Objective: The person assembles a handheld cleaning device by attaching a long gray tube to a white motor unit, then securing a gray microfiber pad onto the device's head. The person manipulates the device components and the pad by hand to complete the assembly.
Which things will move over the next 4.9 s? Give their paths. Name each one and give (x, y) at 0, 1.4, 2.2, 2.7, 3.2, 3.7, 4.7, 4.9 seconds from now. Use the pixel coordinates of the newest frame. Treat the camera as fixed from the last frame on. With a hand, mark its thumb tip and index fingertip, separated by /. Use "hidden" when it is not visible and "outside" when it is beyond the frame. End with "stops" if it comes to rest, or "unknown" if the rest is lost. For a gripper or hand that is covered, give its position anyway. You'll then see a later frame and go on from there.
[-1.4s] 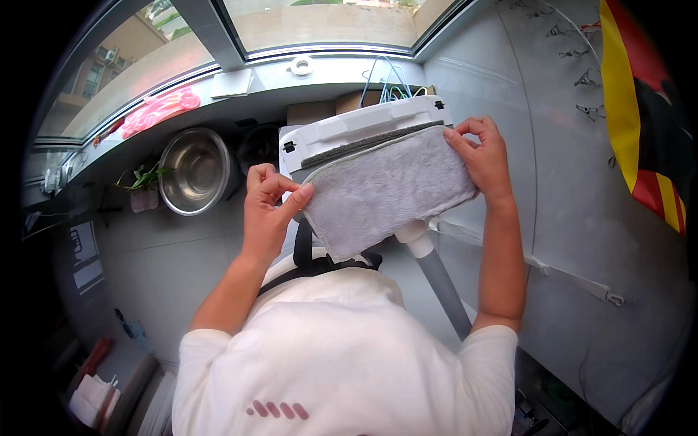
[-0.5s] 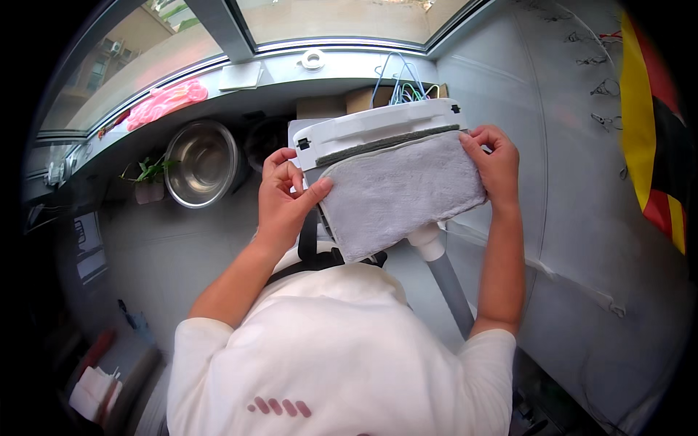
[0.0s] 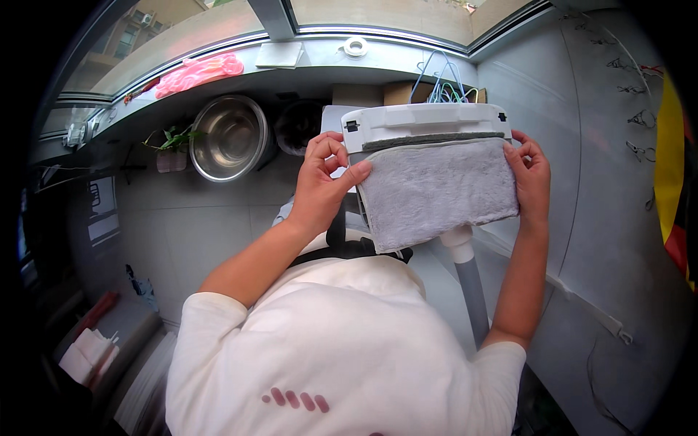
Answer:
gray microfiber pad: (437, 193) (454, 177) (460, 177) (458, 175) (457, 171) (446, 178) (431, 193) (432, 193)
white cleaner head with gray tube: (432, 167) (440, 157) (450, 161) (451, 160) (453, 156) (436, 158) (425, 167) (426, 168)
left hand: (366, 167)/(342, 169) (396, 233)/(442, 209) (395, 226)/(443, 213) (392, 223)/(436, 217) (381, 220)/(432, 218) (393, 230)/(427, 230) (324, 207)/(327, 171) (330, 180)/(332, 148)
right hand: (507, 143)/(513, 160) (501, 145)/(505, 150) (476, 228)/(471, 224) (478, 221)/(481, 218) (446, 260)/(452, 212) (499, 209)/(506, 167) (482, 159)/(504, 128) (483, 160)/(504, 128)

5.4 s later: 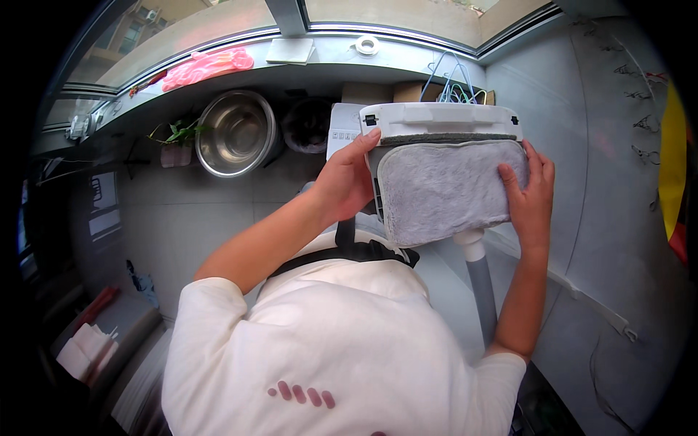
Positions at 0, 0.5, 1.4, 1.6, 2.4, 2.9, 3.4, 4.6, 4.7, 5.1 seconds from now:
gray microfiber pad: (450, 191) (451, 193) (527, 333) (525, 322) (473, 234) (455, 252) (464, 245) (452, 190) stops
white cleaner head with gray tube: (445, 168) (447, 169) (454, 163) stops
left hand: (376, 127)/(399, 131) (390, 120)/(398, 112) (400, 116)/(383, 95) (439, 209)/(456, 99) (447, 210)/(465, 168) (422, 230)/(446, 214) (433, 215)/(437, 210) (391, 156)/(378, 179) (391, 154)/(377, 177) (388, 157)/(382, 150)
right hand: (502, 163)/(524, 142) (509, 160)/(531, 172) (540, 415)/(575, 381) (526, 378)/(563, 343) (493, 249)/(508, 231) (502, 230)/(517, 228) (487, 213)/(493, 208) (451, 148)/(463, 150) stops

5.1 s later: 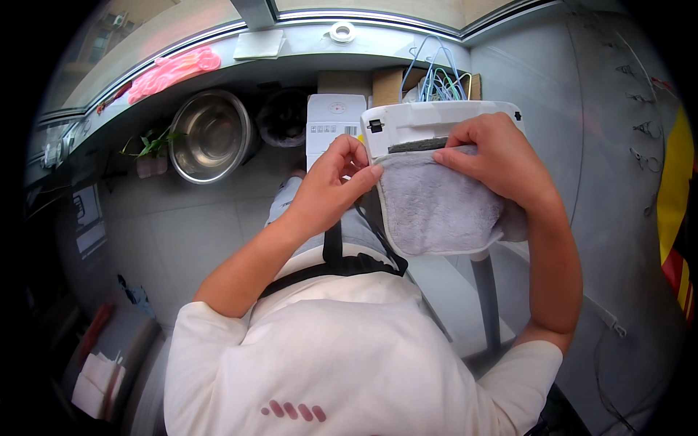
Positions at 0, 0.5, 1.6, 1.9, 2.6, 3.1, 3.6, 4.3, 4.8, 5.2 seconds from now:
gray microfiber pad: (445, 204) (445, 203) (456, 198) (454, 195) (453, 194) (452, 192) (449, 191) (442, 196) (444, 191) (457, 193)
left hand: (377, 170)/(369, 159) (405, 159)/(396, 135) (394, 169)/(382, 139) (392, 172)/(380, 141) (390, 173)/(379, 141) (387, 175)/(376, 144) (386, 177)/(378, 144) (382, 176)/(374, 143) (381, 170)/(375, 148) (393, 265)/(397, 218)
right hand: (443, 157)/(460, 155) (443, 155)/(459, 151) (505, 150)/(516, 152) (498, 146)/(516, 146) (522, 145)/(528, 133) (520, 137)/(549, 132) (518, 134)/(545, 130) (512, 134)/(501, 123) (534, 152)/(517, 147) (504, 226)/(510, 214)

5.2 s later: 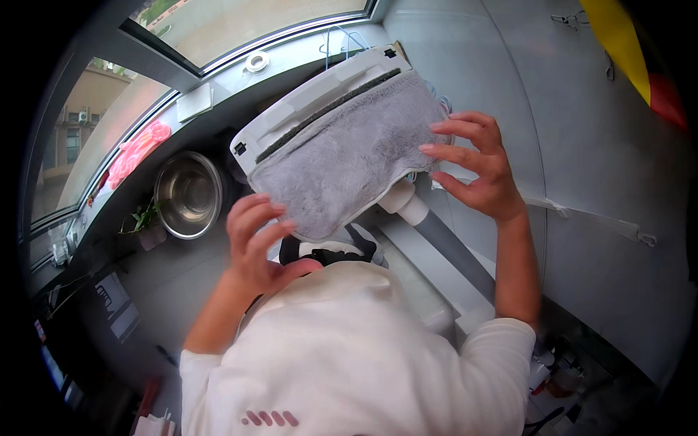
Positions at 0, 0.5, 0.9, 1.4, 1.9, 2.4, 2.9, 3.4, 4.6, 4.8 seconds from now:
gray microfiber pad: (349, 155) (353, 147) (352, 131) (331, 114) (351, 123) (340, 132) (341, 143) (356, 151) stops
white cleaner head with gray tube: (336, 133) (336, 133) (336, 133) (336, 133) (336, 133) (335, 134) (332, 115) (343, 123) stops
left hand: (317, 250)/(279, 203) (332, 218)/(340, 188) (300, 165)/(297, 161) (254, 140)/(264, 137) (268, 155)/(291, 148) (390, 46)/(372, 41) (416, 76)/(377, 52) (427, 90)/(377, 51) (418, 88)/(372, 57) (419, 88)/(371, 56)
right hand: (439, 170)/(432, 152) (405, 143)/(412, 136) (400, 120)/(402, 106) (405, 83)/(402, 68) (418, 93)/(409, 82) (416, 93)/(417, 74) (432, 114)/(427, 119) (432, 146)/(442, 142) (423, 151)/(434, 139) (438, 157)/(428, 155)

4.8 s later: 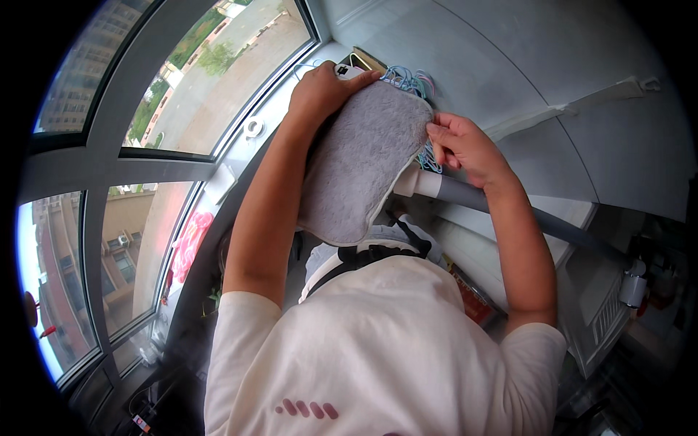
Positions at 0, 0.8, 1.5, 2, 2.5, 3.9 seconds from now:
gray microfiber pad: (362, 158) (361, 159) (349, 164) (357, 164) (361, 162) (353, 181)
right hand: (428, 126)/(421, 129) (417, 96)/(431, 104) (378, 149)/(361, 98) (403, 190)/(380, 165) (400, 205)/(390, 200) (366, 264)/(358, 258)

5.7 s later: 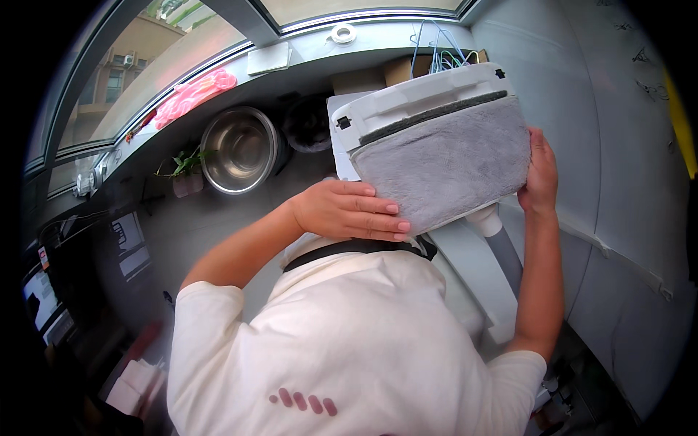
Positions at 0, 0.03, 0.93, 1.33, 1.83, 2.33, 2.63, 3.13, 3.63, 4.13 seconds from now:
left hand: (375, 218)/(400, 230) (370, 219)/(395, 230) (403, 194)/(378, 139) (397, 193)/(375, 139) (399, 198)/(373, 139) (399, 197)/(374, 139) (402, 197)/(376, 139) (401, 200)/(373, 141) (394, 194)/(363, 135) (378, 214)/(418, 181)
right hand: (539, 130)/(514, 124) (539, 131)/(514, 124) (435, 201)/(438, 117) (481, 156)/(488, 94) (509, 135)/(520, 89) (363, 246)/(358, 147) (402, 225)/(405, 131) (489, 142)/(515, 96) (515, 126)/(519, 100) (519, 125)/(520, 101)

